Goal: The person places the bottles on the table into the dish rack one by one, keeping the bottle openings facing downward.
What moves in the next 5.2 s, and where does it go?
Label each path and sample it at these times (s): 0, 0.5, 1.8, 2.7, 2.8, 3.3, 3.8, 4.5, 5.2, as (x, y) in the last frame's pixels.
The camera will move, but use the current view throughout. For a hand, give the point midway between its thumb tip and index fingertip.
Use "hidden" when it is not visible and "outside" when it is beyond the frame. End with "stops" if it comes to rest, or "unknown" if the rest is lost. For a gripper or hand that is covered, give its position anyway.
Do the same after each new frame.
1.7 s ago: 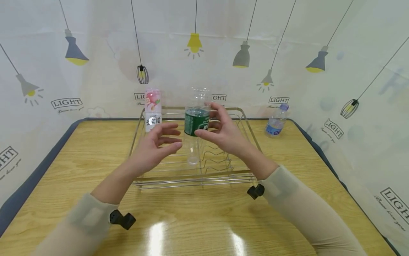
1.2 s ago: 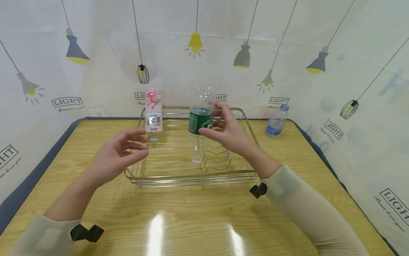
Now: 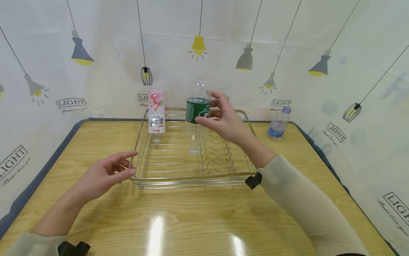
clear plastic bottle with green label: (197, 115) (186, 97) (179, 106) (175, 112) stops
right hand: (203, 107) (192, 89) (183, 99) (180, 107) (180, 108) (180, 110) (180, 111) (182, 110) (187, 90)

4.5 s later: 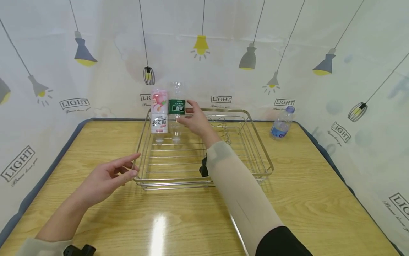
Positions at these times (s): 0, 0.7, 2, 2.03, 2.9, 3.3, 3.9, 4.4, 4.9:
right hand: (184, 110) (190, 90) (255, 108) (257, 109) (291, 119) (292, 121) (289, 120) (283, 120) (281, 121)

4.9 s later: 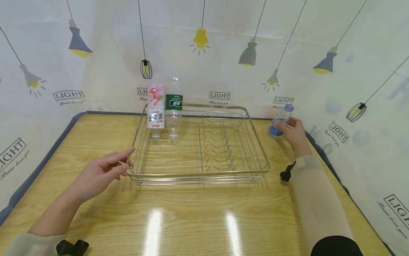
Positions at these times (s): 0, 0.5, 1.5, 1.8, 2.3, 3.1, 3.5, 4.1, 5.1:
small plastic bottle with blue label: (281, 122) (279, 121) (276, 106) (268, 105) (248, 113) (229, 123) (223, 127) (211, 137) (203, 144)
left hand: (136, 156) (134, 156) (135, 156) (135, 156) (135, 156) (135, 156) (143, 146) (192, 134) (198, 139)
right hand: (280, 120) (277, 118) (274, 106) (265, 105) (245, 113) (228, 123) (223, 126) (213, 135) (209, 142)

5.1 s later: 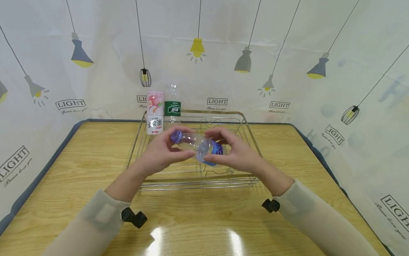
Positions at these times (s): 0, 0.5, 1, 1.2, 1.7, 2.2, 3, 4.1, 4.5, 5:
small plastic bottle with blue label: (199, 146) (194, 144) (194, 145) (193, 146) (191, 147) (189, 136) (193, 138) (205, 127) (209, 118) (201, 102)
left hand: (195, 143) (182, 144) (186, 145) (190, 148) (192, 148) (188, 138) (190, 137) (164, 149) (142, 159) (139, 163)
right hand: (206, 146) (212, 144) (212, 142) (211, 143) (210, 141) (210, 135) (200, 131) (209, 122) (214, 113) (206, 99)

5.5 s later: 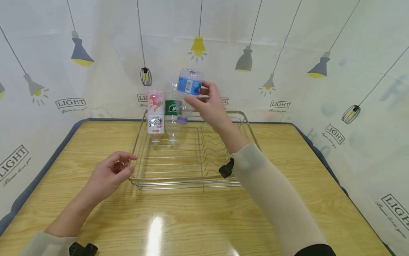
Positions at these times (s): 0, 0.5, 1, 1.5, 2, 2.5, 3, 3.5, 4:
small plastic bottle with blue label: (188, 94) (181, 88) (182, 95) (188, 105) (191, 114) stops
right hand: (193, 91) (186, 86) (188, 92) (191, 102) (194, 109) (193, 113) (194, 113) (193, 114) (196, 111)

